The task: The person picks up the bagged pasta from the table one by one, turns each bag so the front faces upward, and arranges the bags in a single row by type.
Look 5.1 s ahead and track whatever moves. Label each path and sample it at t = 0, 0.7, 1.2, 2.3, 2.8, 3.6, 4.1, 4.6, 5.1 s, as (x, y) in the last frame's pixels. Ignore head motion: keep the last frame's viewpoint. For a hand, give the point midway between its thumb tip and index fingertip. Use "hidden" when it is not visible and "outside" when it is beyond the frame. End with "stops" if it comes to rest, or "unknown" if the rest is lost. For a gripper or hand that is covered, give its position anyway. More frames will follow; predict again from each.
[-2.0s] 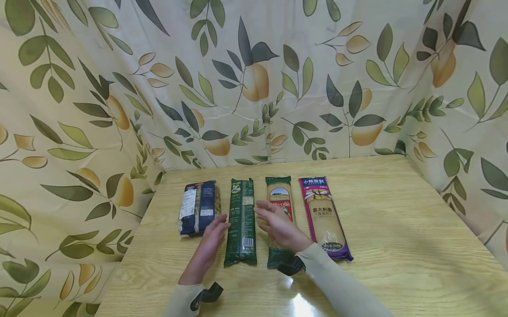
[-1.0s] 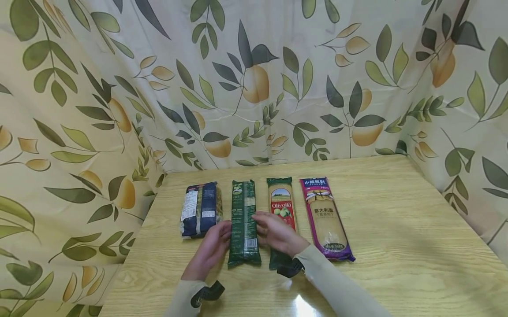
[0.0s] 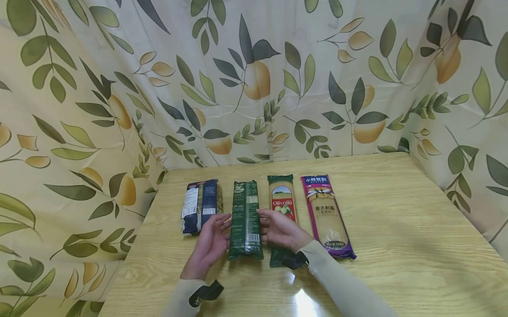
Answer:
green Olivoila spaghetti bag: (245, 220) (246, 224) (248, 224) (257, 220) (254, 220) (242, 221) stops
left hand: (238, 214) (239, 222) (247, 223) (259, 219) (257, 220) (253, 222) stops

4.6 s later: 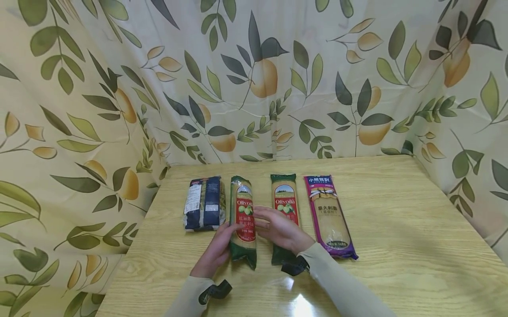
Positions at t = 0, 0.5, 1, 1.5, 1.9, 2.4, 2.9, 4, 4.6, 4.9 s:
green Olivoila spaghetti bag: (243, 220) (244, 221) (247, 222) (248, 223) (250, 221) stops

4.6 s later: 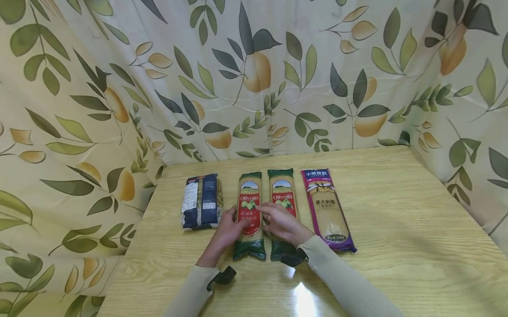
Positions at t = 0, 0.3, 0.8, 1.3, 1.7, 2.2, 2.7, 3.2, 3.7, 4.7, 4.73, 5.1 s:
left hand: (255, 212) (248, 208) (233, 198) (206, 189) (192, 187) (188, 196) (195, 201) (195, 202) (196, 204) (203, 205) (204, 205) (209, 205)
right hand: (268, 206) (269, 203) (275, 187) (262, 173) (243, 174) (234, 187) (228, 196) (229, 197) (223, 199) stops

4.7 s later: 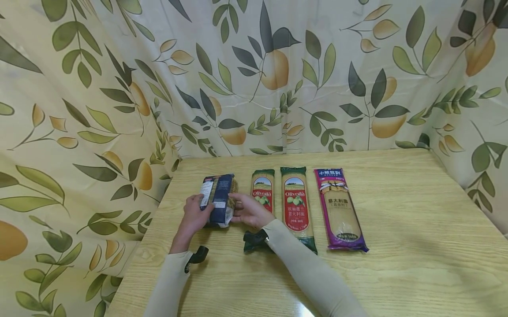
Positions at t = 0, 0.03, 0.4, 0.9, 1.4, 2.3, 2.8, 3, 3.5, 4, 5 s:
blue Agnesi short pasta bag: (217, 200) (217, 200) (220, 201) (224, 201) (224, 200) (216, 201) (213, 201) (211, 201) (203, 202) (200, 202) (200, 205)
left hand: (217, 198) (217, 198) (222, 198) (226, 197) (228, 196) (217, 197) (212, 197) (208, 195) (203, 196) (200, 199) (201, 208)
right hand: (237, 195) (237, 195) (238, 195) (241, 193) (243, 191) (227, 194) (222, 194) (219, 195) (217, 197) (222, 200) (224, 205)

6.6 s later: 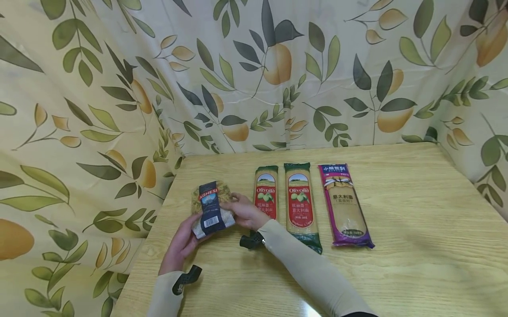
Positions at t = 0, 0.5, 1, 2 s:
blue Agnesi short pasta bag: (212, 208) (216, 204) (221, 201) (227, 198)
left hand: (213, 211) (212, 209) (217, 203) (224, 198)
right hand: (233, 198) (236, 195) (240, 195) (246, 194)

